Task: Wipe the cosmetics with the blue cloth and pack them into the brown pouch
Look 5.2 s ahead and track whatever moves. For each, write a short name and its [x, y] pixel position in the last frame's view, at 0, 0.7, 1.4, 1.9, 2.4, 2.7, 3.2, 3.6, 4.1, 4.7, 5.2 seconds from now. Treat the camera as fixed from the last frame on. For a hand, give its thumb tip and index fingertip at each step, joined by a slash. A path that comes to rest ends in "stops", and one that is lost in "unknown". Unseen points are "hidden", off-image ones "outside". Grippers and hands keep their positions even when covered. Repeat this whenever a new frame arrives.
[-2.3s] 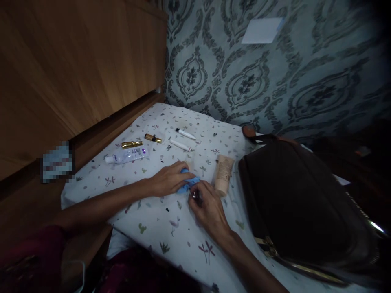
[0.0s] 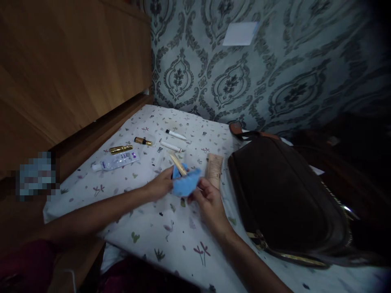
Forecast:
blue cloth: [185, 183] [165, 172] [163, 174] [160, 172] [160, 173] [160, 174] [158, 173] [159, 183] [160, 199] [160, 196] [176, 197]
slim beige tube with silver cap: [181, 169] [182, 169] [182, 169] [181, 170] [183, 170] [182, 172] [181, 169] [176, 170] [174, 176] [177, 173] [196, 171]
left hand: [190, 180]/[189, 177] [174, 158]/[168, 159] [175, 161]/[170, 160] [171, 160]/[168, 155] unknown
right hand: [189, 183]/[189, 186] [193, 182]/[194, 176] [198, 182]/[198, 179] [193, 185]/[199, 171] [197, 183]/[198, 178] [203, 177]/[199, 193] [197, 181]/[197, 183] [186, 186]/[186, 199] [181, 193]/[185, 199] [188, 187]/[190, 199] [214, 188]/[206, 195]

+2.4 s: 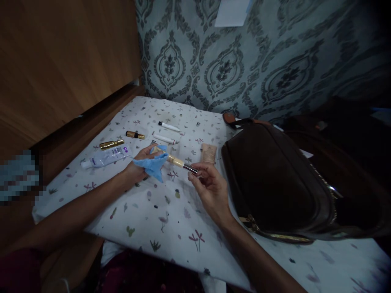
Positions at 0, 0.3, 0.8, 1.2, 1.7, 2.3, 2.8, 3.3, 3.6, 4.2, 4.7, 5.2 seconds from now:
blue cloth: [152, 166] [152, 168] [151, 167] [152, 176] [153, 193] [153, 190] [167, 189] [249, 227] [293, 227] [292, 242] [302, 248] [295, 247]
slim beige tube with silver cap: [175, 161] [174, 163] [174, 161] [168, 162] [163, 168] [164, 164] [181, 161] outside outside [357, 174] [329, 178] [322, 170]
right hand: [190, 174]/[191, 168] [195, 167]/[193, 184] [189, 171]/[190, 174] [179, 177]/[180, 190] [175, 185]/[179, 190] [180, 178]/[184, 189] [205, 178]/[198, 185] unknown

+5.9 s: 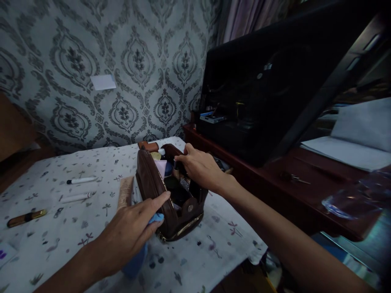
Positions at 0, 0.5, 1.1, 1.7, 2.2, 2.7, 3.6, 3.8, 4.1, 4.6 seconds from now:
blue cloth: [137, 256] [139, 245] [148, 232] [143, 235] [149, 215] stops
left hand: [158, 216]/[171, 191] [153, 217]/[165, 197] [150, 219]/[164, 196] [140, 232]/[158, 207] [142, 215]/[162, 194] [143, 214]/[160, 195] [144, 218]/[163, 194] stops
right hand: [185, 161]/[175, 160] [183, 186]/[174, 191] [183, 209]/[167, 202] [179, 204]/[173, 210] [178, 206]/[169, 209] [175, 210]/[169, 204] [190, 200]/[183, 202] [189, 201]/[181, 202] [191, 200]/[184, 203] [175, 200]/[177, 210]

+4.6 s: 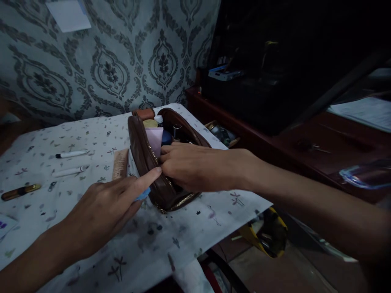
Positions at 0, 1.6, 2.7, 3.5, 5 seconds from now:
right hand: [173, 174]/[176, 185] [169, 186]/[170, 185] [174, 189]/[177, 187] [175, 186]/[178, 192] [167, 190]/[166, 190]

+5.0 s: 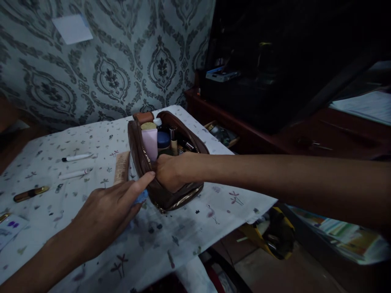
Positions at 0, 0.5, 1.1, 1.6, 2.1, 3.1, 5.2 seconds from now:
small bottle with round pink cap: hidden hidden hidden [180, 176] [168, 171] [157, 150] hidden

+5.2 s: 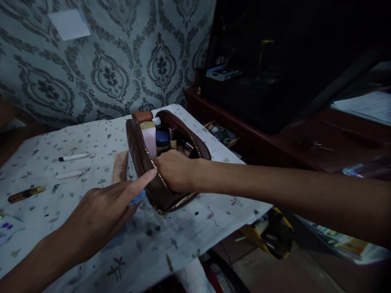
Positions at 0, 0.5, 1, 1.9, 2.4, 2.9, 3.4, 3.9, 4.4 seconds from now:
blue cloth: [137, 199] [92, 235] [100, 210] hidden hidden hidden [55, 204] [71, 212] [82, 224]
brown concealer tube with gold cap: [26, 194] [26, 194] [26, 194] [26, 194] [26, 194] [34, 192] [56, 186] [80, 201] [83, 220]
slim all-white tube: [71, 174] [71, 174] [71, 174] [82, 175] [87, 170] [84, 169] stops
left hand: [132, 198]/[153, 171] [100, 208]/[112, 184] [93, 224]/[102, 218] [71, 178]/[75, 177] [70, 176]/[76, 168] [38, 194]/[37, 188] [63, 191]/[64, 188] [76, 198]/[79, 191] [86, 197]/[83, 209]

